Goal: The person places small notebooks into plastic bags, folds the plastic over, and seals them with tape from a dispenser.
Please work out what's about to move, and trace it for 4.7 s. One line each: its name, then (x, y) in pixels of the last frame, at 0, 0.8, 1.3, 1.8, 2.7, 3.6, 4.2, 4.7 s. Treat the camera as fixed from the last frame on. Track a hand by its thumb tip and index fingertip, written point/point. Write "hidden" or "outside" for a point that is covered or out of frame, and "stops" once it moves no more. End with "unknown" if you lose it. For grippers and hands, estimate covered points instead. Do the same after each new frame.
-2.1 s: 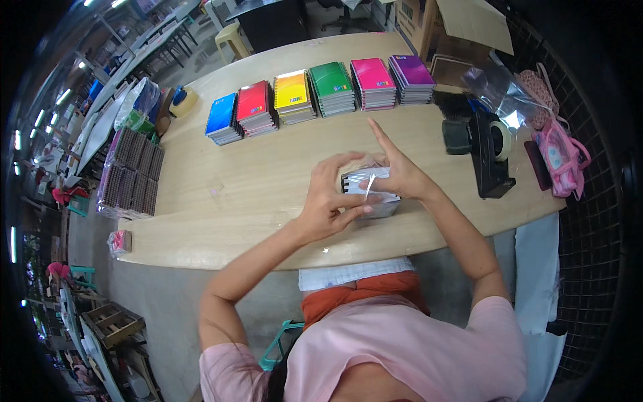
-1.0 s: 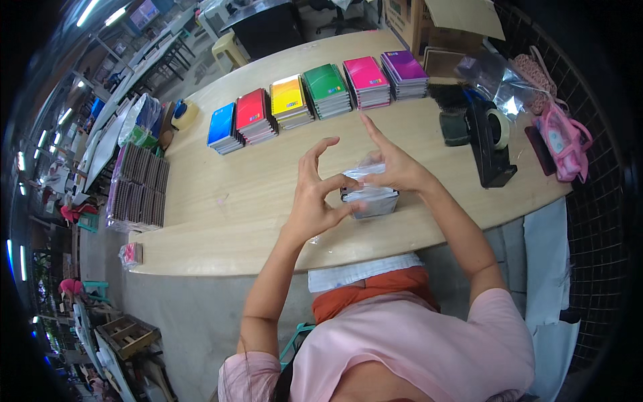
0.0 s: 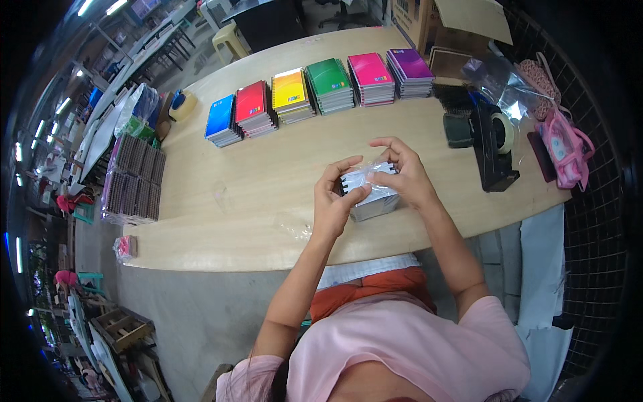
plastic-wrapped notebook pack: (370, 191) (370, 192) (378, 191) (377, 191) (386, 198) (380, 200) (244, 202) (88, 229)
left hand: (370, 189)/(357, 159) (363, 195)/(364, 183) (365, 191)/(367, 181) (368, 192)/(369, 183) (380, 213)/(385, 185) (370, 223)/(372, 168) (229, 230)/(220, 225) (86, 235)/(84, 257)
right hand: (370, 179)/(372, 144) (438, 193)/(439, 174) (512, 159)/(511, 162) (504, 187)/(500, 188) (394, 205)/(401, 215) (402, 196)/(395, 191) (297, 228)/(298, 174) (280, 282)/(257, 247)

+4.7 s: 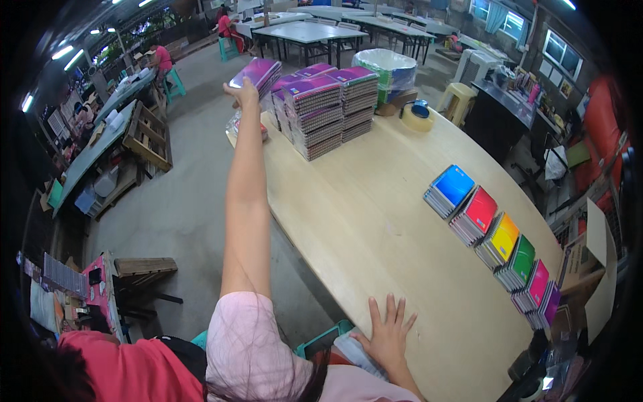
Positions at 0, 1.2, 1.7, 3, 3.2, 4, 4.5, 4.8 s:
blue spiral notebook: (453, 185) (453, 185) (453, 185) (453, 185) (453, 185) (446, 189) (448, 243) (452, 261)
red spiral notebook: (480, 208) (480, 208) (480, 208) (480, 208) (480, 208) (478, 209) (490, 208) (452, 243)
left hand: (248, 79)/(221, 85) outside (463, 369)/(500, 334) (450, 185)/(464, 197) (450, 183)/(464, 198) (446, 172)/(447, 167) (442, 217)/(452, 224) (450, 224)/(460, 230)
right hand: (352, 336)/(373, 301) (366, 335)/(386, 302) (420, 371)/(426, 357) (476, 348)/(480, 330) (486, 326)/(488, 306) (487, 210)/(495, 213) (497, 211)/(502, 214) (517, 226)/(519, 231)

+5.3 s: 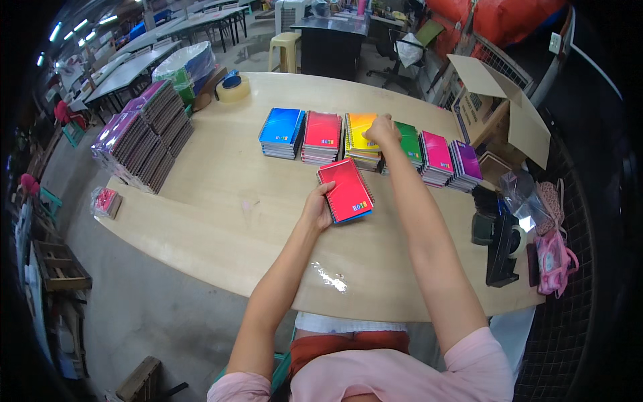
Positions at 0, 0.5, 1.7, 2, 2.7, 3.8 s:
red spiral notebook: (346, 189) (354, 211) (362, 223) (368, 225) (377, 253) (392, 285)
yellow spiral notebook: (363, 132) (342, 184) (353, 193) (362, 217) (374, 245) (393, 278)
green spiral notebook: (407, 142) (407, 142) (380, 155) (360, 188) (374, 205) (425, 255)
pink spiral notebook: (436, 152) (436, 152) (436, 152) (439, 151) (383, 212) (417, 214)
purple spiral notebook: (467, 160) (467, 160) (467, 160) (467, 160) (467, 160) (403, 243)
left hand: (333, 181)/(343, 178) (322, 171)/(344, 168) (333, 175)/(355, 175) (355, 190)/(362, 188) (372, 206)/(385, 209) (388, 232)/(401, 236)
right hand: (367, 134)/(387, 120) (386, 140)/(393, 140) (383, 156)/(392, 153) (436, 164)/(443, 148) (414, 194)/(403, 185) (416, 221)/(412, 218)

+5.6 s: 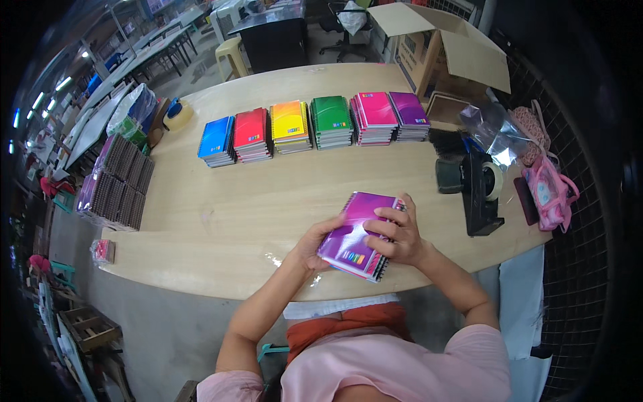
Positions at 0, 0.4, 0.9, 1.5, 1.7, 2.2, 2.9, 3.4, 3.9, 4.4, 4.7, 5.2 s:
blue spiral notebook: hidden hidden hidden hidden hidden hidden hidden hidden (371, 219) (382, 238) (376, 231) (381, 233)
purple spiral notebook: (362, 235) (351, 199) (350, 198) hidden hidden hidden hidden hidden hidden hidden hidden hidden
purple spiral notebook: (409, 109) (405, 107) (363, 206) (343, 208) (339, 202) (317, 208) (250, 254) (276, 226) (330, 210) (389, 191) hidden hidden
clear plastic sheet: hidden hidden hidden (493, 131) (493, 131) (504, 132) (333, 212) (363, 255) (359, 246) stops
left hand: (330, 205)/(360, 215) (346, 191)/(352, 190) (346, 194)/(365, 198) (340, 203)/(350, 197) (327, 197)/(341, 189) (307, 205)/(320, 191) (248, 245)/(267, 227) (269, 218)/(288, 206) (362, 246)/(372, 226) (374, 237)/(347, 180) (380, 252)/(359, 190) (385, 248)/(368, 205)
right hand: (369, 243)/(373, 218) (410, 127)/(408, 112) (402, 180)/(396, 177) (465, 157)/(468, 145) (509, 148)/(517, 137) (523, 113)/(524, 110) (367, 244)/(371, 240) (341, 292)/(348, 279) (426, 205)/(387, 207) (401, 238)/(411, 194) (377, 262)/(400, 200) (383, 256)/(402, 208)

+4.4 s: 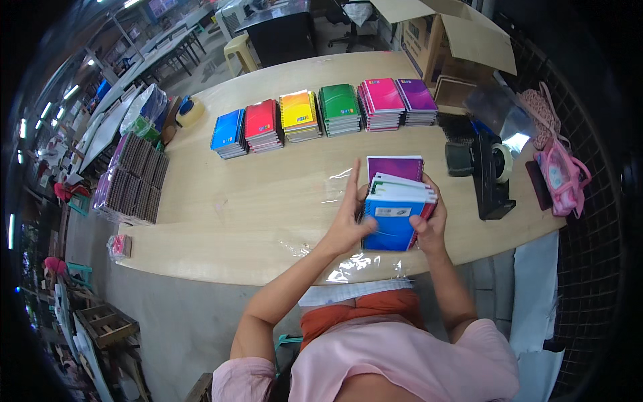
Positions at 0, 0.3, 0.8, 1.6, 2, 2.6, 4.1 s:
blue spiral notebook: (392, 219) (386, 213) (391, 215) (395, 219) (398, 218) (400, 211) (385, 205)
left hand: (383, 218)/(356, 163) (390, 233)/(369, 173) (395, 229)/(379, 188) (397, 228)/(380, 197) (394, 236)/(379, 201) (372, 271)/(362, 243) (375, 275)/(364, 247)
right hand: (410, 218)/(419, 175) (387, 243)/(410, 181) (393, 237)/(412, 190) (382, 237)/(412, 194) (388, 239)/(412, 202) (386, 199)/(387, 175) (360, 207)/(373, 180)

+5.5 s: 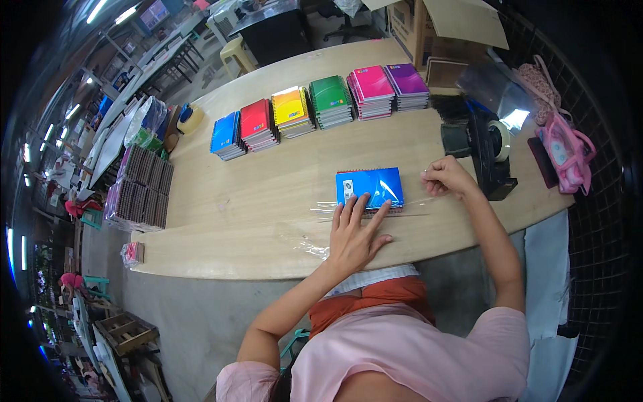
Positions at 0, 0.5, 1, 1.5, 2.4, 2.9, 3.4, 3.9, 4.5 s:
clear plastic sheet: (372, 196) (372, 192) (367, 186) (369, 188) (369, 183) (369, 187) (366, 193) (366, 183) (368, 182)
left hand: (391, 237)/(390, 203) (391, 237)/(390, 203) (394, 233)/(388, 193) (395, 236)/(388, 195) (392, 240)/(389, 201) (392, 235)/(389, 199) (392, 231)/(388, 198) (380, 213)/(382, 189) (387, 202)/(372, 175)
right hand: (423, 174)/(425, 182) (377, 148)/(382, 143) (366, 143)/(371, 135) (356, 162)/(374, 174) (375, 156)/(375, 146) (377, 148)/(374, 147) (378, 184)/(375, 182) (380, 183)/(377, 179) (375, 182)/(377, 181)

